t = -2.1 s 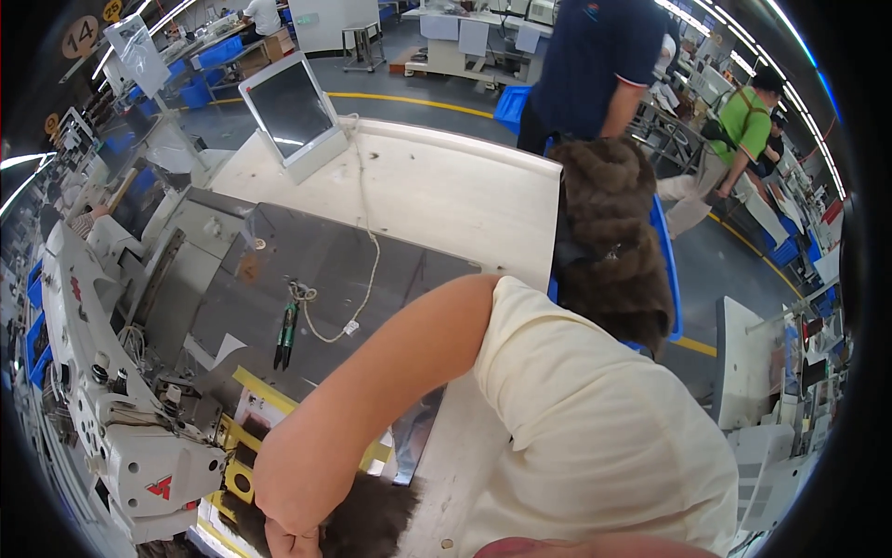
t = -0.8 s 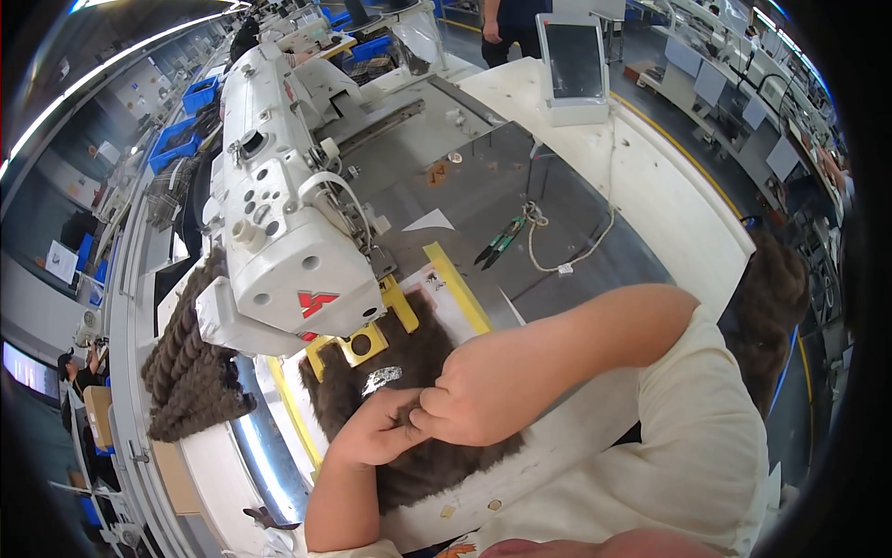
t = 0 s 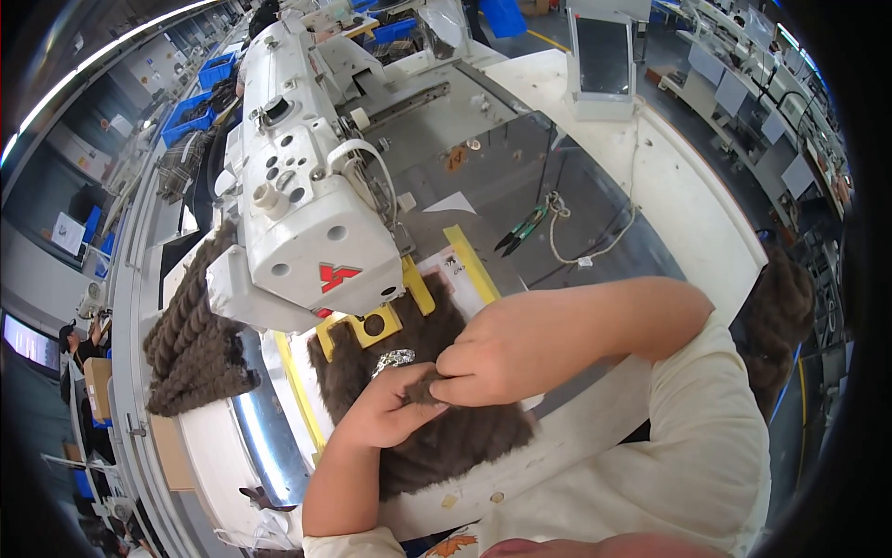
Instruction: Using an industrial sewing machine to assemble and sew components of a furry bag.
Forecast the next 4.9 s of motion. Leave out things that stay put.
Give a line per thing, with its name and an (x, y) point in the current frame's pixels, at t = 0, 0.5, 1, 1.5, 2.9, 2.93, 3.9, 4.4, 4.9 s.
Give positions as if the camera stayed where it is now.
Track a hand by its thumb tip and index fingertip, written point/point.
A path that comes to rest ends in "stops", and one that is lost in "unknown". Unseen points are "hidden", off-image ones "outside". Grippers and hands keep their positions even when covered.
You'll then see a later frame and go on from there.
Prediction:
brown fur bag handle: (422, 389) (425, 408) (421, 401) (423, 394) (431, 398) (431, 399) (413, 390) (403, 380) (427, 411)
left hand: (445, 404)/(448, 397) (444, 416)/(448, 414) (445, 416)/(449, 410) (441, 412)/(444, 405) (451, 416)/(453, 405) (452, 416)/(454, 404) (439, 402)/(426, 364) (434, 370)/(416, 369) (401, 374)/(417, 329)
right hand: (479, 395)/(479, 380) (478, 405)/(463, 390) (479, 404)/(463, 391) (477, 400)/(476, 388) (487, 396)/(483, 385) (487, 397)/(482, 385) (439, 395)/(427, 372) (424, 371)/(430, 341) (420, 313)/(425, 296)

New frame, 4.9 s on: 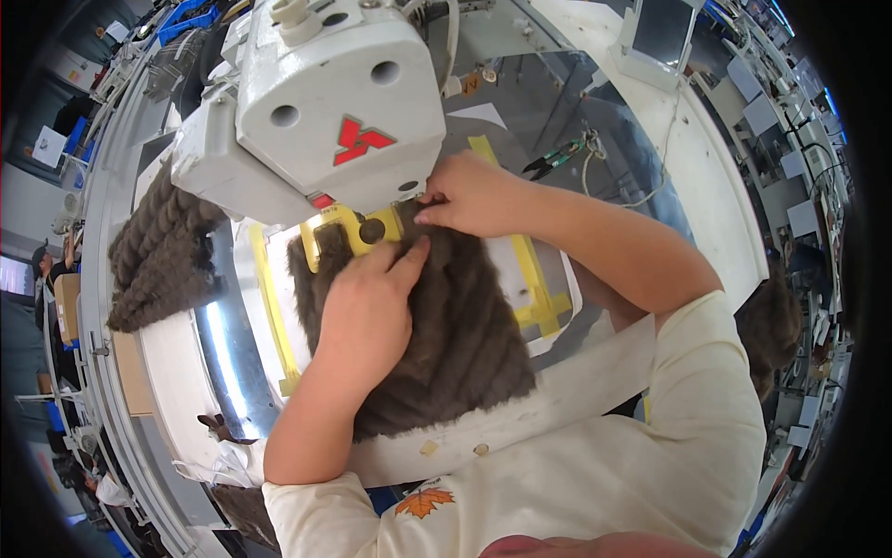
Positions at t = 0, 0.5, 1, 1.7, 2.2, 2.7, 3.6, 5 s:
brown fur bag handle: (418, 342) (413, 323) (421, 331) (429, 337) (433, 333) (430, 334) (419, 334) (438, 322)
left hand: (395, 294)/(422, 243) (391, 264)/(410, 235) (405, 250)/(406, 247) (413, 254)/(414, 247) (409, 255)/(413, 247) (409, 253)/(412, 246) (400, 251)/(406, 242) (421, 292)/(430, 246)
right hand: (425, 226)/(433, 208) (413, 209)/(419, 182) (424, 197)/(430, 179) (423, 191)/(415, 162) (426, 194)/(428, 173) (429, 194)/(430, 175) (460, 227)/(454, 231) (462, 213)/(434, 216)

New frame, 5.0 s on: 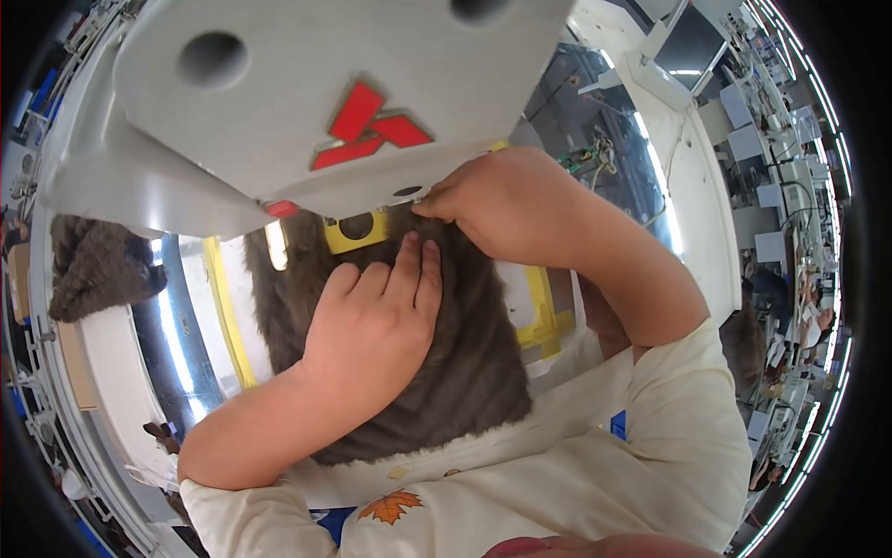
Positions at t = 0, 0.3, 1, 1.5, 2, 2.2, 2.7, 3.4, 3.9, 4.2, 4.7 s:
brown fur bag panel with black straps: (400, 342) (400, 342) (400, 342) (400, 342) (400, 342) (400, 342) (400, 342) (400, 342) (400, 342) (417, 339) (453, 340)
brown fur bag handle: (425, 342) (424, 355) (441, 314) (401, 329) (396, 326) (399, 332) (403, 355) (425, 359) (422, 353) (437, 336) (467, 339)
left hand: (406, 304)/(422, 249) (411, 306)/(422, 248) (405, 267)/(421, 217) (380, 267)/(397, 217) (366, 256)/(384, 208) (367, 257)/(382, 218) (377, 276)/(388, 244) (396, 294)/(410, 258) (385, 295)/(408, 248) (419, 303)/(415, 271) (422, 362)/(424, 350)
right hand: (465, 213)/(429, 211) (461, 206)/(430, 199) (462, 159)/(435, 161) (453, 173)/(418, 172) (462, 238)/(428, 228) (460, 239)/(432, 231) (467, 256)/(454, 251) (473, 260)/(474, 259) (463, 273)/(448, 253) (518, 285)/(520, 228) (507, 271)/(508, 256)

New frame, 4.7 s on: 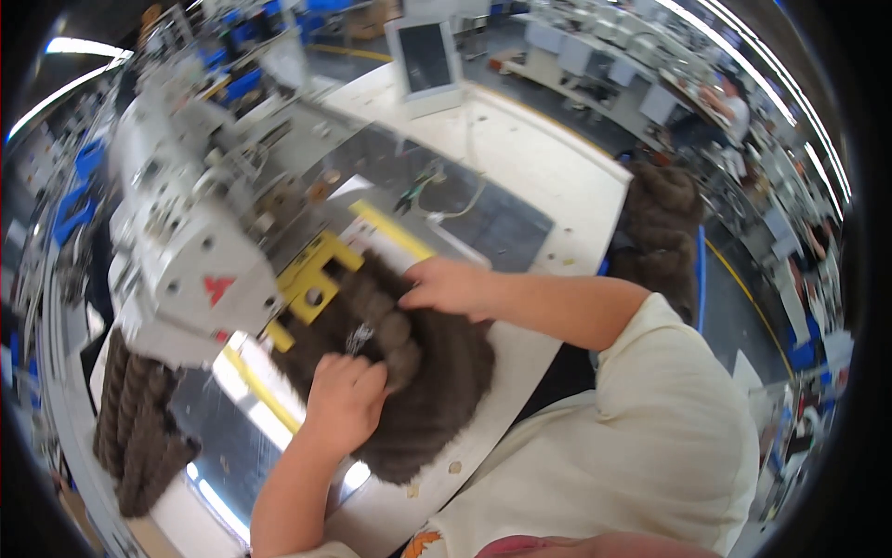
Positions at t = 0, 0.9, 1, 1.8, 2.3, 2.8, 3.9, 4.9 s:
brown fur bag panel with black straps: (397, 365) (672, 252) (661, 270) (653, 251) (655, 247) (655, 249) hidden (676, 212)
brown fur bag handle: (397, 356) (714, 261) (683, 210) (670, 183) (670, 183) (670, 183) hidden hidden
left hand: (390, 394)/(381, 382) (383, 373)/(370, 350) (381, 372)/(368, 350) (375, 373)/(363, 354) (380, 378)/(368, 357) (393, 368)/(382, 344) outside outside
right hand: (405, 302)/(407, 294) (685, 179)/(678, 170) (670, 197)/(672, 196) (657, 312)/(654, 263) (658, 285)/(662, 267) (647, 252)/(657, 234) (374, 198)/(380, 196) (377, 226)/(376, 224)

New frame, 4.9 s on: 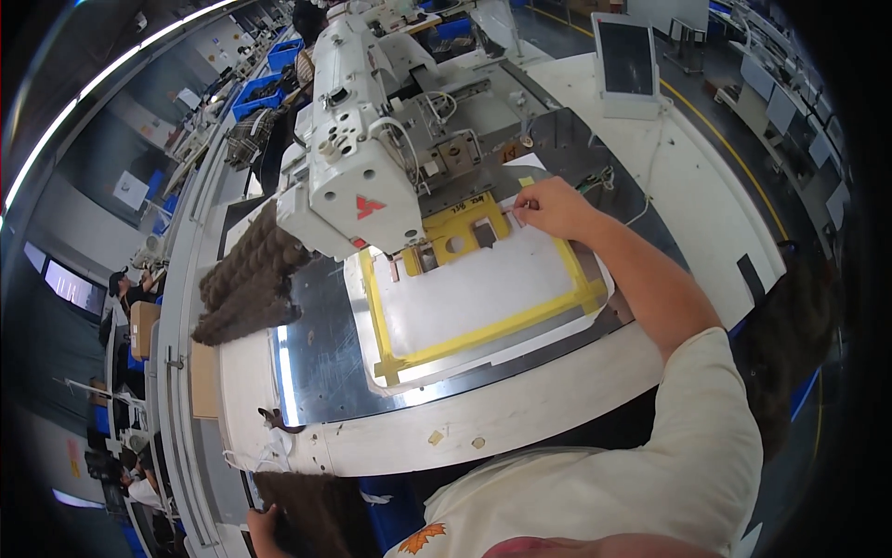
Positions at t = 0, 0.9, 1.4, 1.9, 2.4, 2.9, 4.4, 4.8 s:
brown fur bag panel with black straps: (314, 513) (356, 334) (482, 315) (501, 320) (513, 371) (508, 369) (519, 373) (521, 373)
left hand: (275, 507)/(264, 514) (343, 342)/(272, 334) (449, 322)/(386, 293) (364, 371)/(352, 322) (445, 334)/(450, 310) (394, 276)/(388, 297) (451, 375)/(433, 359) (457, 373)/(448, 358)
right hand: (520, 213)/(522, 210) (500, 303)/(482, 237) (517, 305)/(512, 267) (549, 288)/(540, 251) (529, 298)/(525, 280) (529, 230)/(546, 226) (562, 310)/(565, 295) (560, 305)/(563, 292)

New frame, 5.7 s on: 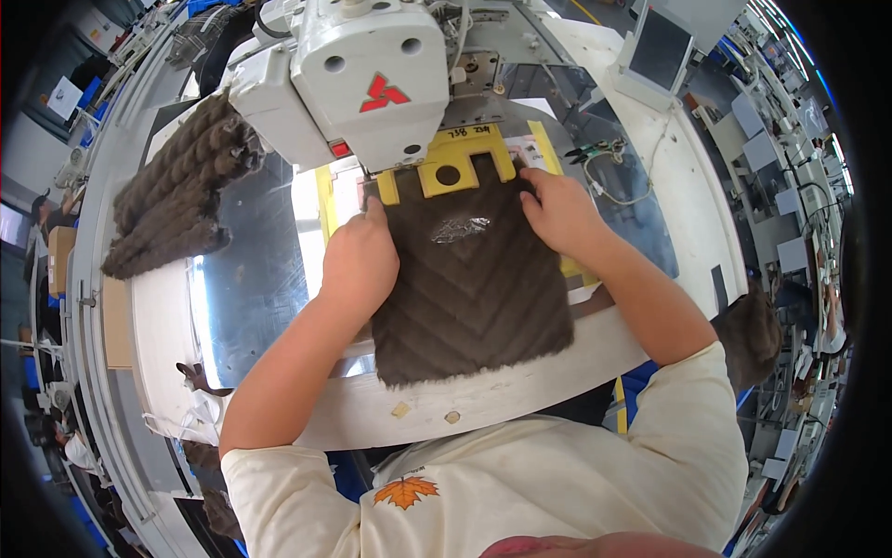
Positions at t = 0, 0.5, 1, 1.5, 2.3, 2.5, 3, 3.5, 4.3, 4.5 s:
brown fur bag panel with black straps: (468, 272) (467, 268) (473, 276) (457, 286) (473, 267) stops
bunch of brown fur handles: (177, 191) (177, 191) (177, 191) (177, 191) (177, 191) (177, 191) (177, 191) (194, 180) (200, 218) (199, 246)
left hand: (377, 227)/(372, 210) (376, 231)/(360, 200) (376, 242)/(365, 203) (363, 236)/(355, 204) (372, 227)/(359, 195) (373, 227)/(362, 198) (372, 221)/(358, 202) (175, 136)/(166, 142) (190, 187)/(176, 185) (183, 227)/(170, 213)
right hand: (523, 195)/(522, 176) (524, 190)/(522, 160) (527, 198)/(518, 168) (514, 207)/(516, 168) (527, 185)/(516, 162) (527, 186)/(517, 165) (523, 186)/(514, 160) (533, 182)/(521, 166) (535, 177)/(527, 169) (528, 174)/(520, 165)

